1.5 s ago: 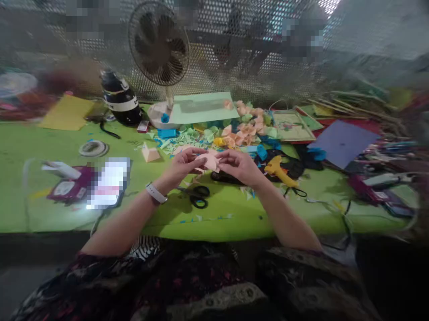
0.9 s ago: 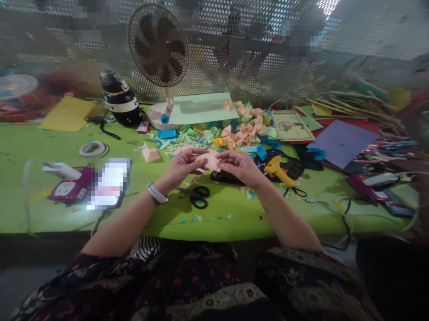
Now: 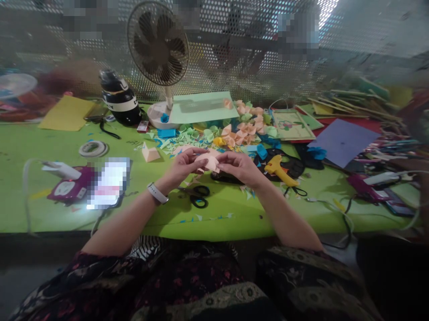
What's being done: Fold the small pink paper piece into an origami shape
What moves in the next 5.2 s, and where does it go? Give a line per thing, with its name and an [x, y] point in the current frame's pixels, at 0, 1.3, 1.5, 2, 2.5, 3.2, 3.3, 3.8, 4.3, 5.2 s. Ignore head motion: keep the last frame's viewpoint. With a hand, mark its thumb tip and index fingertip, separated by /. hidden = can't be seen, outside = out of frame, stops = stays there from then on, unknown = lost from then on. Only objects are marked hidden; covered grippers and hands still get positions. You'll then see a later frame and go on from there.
left hand: [209, 161]/[207, 153] [212, 164]/[209, 154] [213, 165]/[209, 155] [213, 165]/[210, 155] [213, 166]/[212, 157] [217, 174]/[212, 157] [217, 174]/[212, 157] [216, 173]/[212, 157] [213, 165]/[210, 151] [208, 164]/[206, 147]

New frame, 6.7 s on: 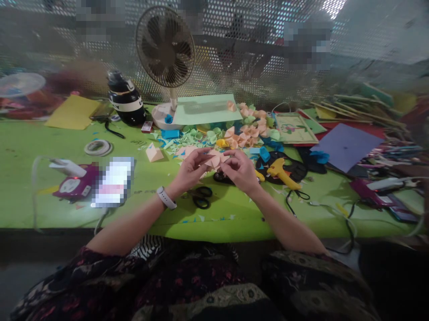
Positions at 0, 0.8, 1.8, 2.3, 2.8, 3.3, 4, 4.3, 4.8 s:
small pink origami paper: [216, 160] [216, 160] [216, 160] [214, 161] [212, 162] [211, 160] [209, 160] [205, 159] [208, 160]
left hand: [211, 166]/[211, 151] [212, 166]/[211, 151] [212, 167]/[211, 151] [213, 166]/[210, 148] [212, 166]/[207, 142] [214, 164]/[208, 148] [211, 163]/[207, 146] [207, 161]/[202, 146] [208, 160]/[203, 147]
right hand: [219, 164]/[222, 157] [219, 164]/[221, 155] [220, 164]/[222, 154] [219, 165]/[219, 155] [220, 163]/[217, 161] [219, 164]/[215, 164] [219, 167]/[209, 160] [207, 175]/[205, 156] [215, 168]/[210, 152]

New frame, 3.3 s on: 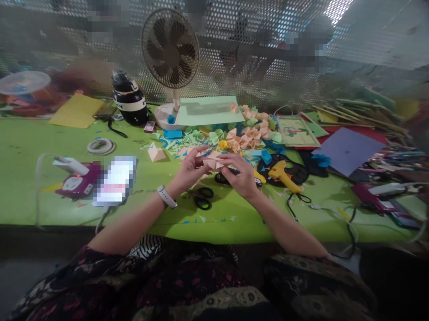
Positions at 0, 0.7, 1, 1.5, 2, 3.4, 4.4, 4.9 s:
left hand: [216, 166]/[211, 149] [213, 164]/[210, 147] [210, 162]/[204, 146] [211, 161]/[205, 148] [213, 164]/[214, 155] [210, 157]/[210, 151] [207, 166]/[216, 159] [206, 163]/[213, 157]
right hand: [221, 166]/[217, 165] [221, 168]/[212, 161] [209, 176]/[208, 157] [217, 169]/[213, 153] [221, 165]/[217, 165] [224, 162]/[220, 162] [220, 166]/[214, 163] [221, 165]/[216, 161]

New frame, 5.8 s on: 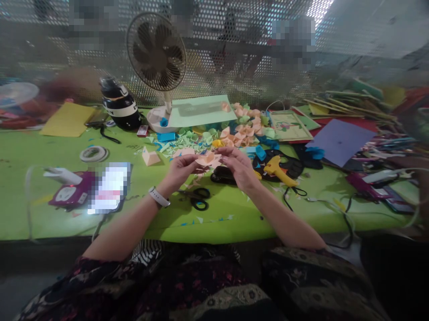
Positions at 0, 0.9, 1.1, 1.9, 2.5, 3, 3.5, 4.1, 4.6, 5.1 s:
left hand: [205, 162]/[205, 160] [204, 165]/[209, 161] [201, 166]/[209, 161] [201, 168]/[210, 163] [203, 169]/[209, 162] [203, 172]/[211, 160] [202, 185]/[209, 158] [206, 166]/[213, 159] [203, 167]/[207, 163] [206, 162]/[206, 166]
right hand: [221, 157]/[219, 151] [216, 164]/[213, 157] [214, 167]/[210, 161] [217, 167]/[207, 164] [217, 166]/[208, 165] [215, 168]/[208, 168] [208, 187]/[195, 165] [215, 167]/[207, 163] [220, 165]/[213, 157] [215, 166]/[209, 164]

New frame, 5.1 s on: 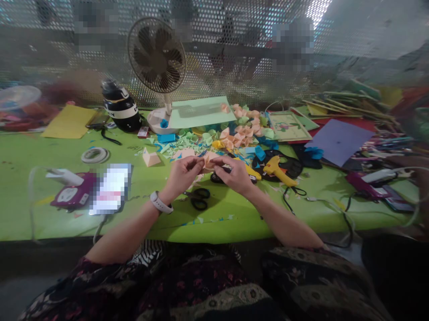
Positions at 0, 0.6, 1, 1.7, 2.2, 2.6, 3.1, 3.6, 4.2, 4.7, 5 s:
small pink origami paper: [208, 163] [206, 166] [206, 163] [206, 163] [208, 162] [207, 161] [208, 160] [208, 159] [194, 154] [183, 159] [183, 168]
left hand: [206, 162]/[206, 166] [209, 165]/[202, 171] [207, 162]/[203, 160] [203, 168]/[205, 166] [206, 166]/[209, 167] [204, 166]/[207, 164] [207, 168]/[208, 162] [206, 166]/[206, 159] [191, 155]/[192, 156] [178, 160]/[178, 163] [179, 170]/[177, 173]
right hand: [215, 166]/[209, 164] [210, 169]/[205, 167] [213, 164]/[208, 167] [213, 164]/[211, 166] [212, 165]/[210, 166] [213, 164]/[211, 163] [215, 161]/[213, 163] [215, 162]/[212, 163] [215, 161]/[214, 153] [217, 180]/[216, 172] [228, 157]/[229, 155]

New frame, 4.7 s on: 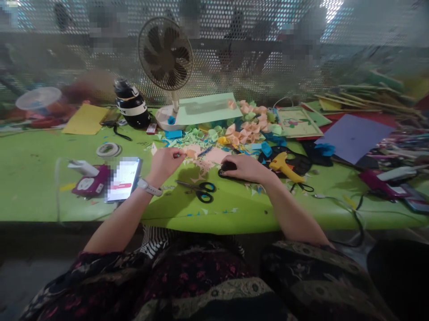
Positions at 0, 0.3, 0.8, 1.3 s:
small pink origami paper: [190, 154] [189, 163] stops
left hand: [185, 155]/[185, 157] [185, 165]/[183, 168] [185, 168]/[184, 169] [188, 166]/[183, 170]
right hand: [222, 175]/[221, 167] [233, 153]/[235, 150] [225, 158]/[229, 155] [216, 153]/[220, 152]

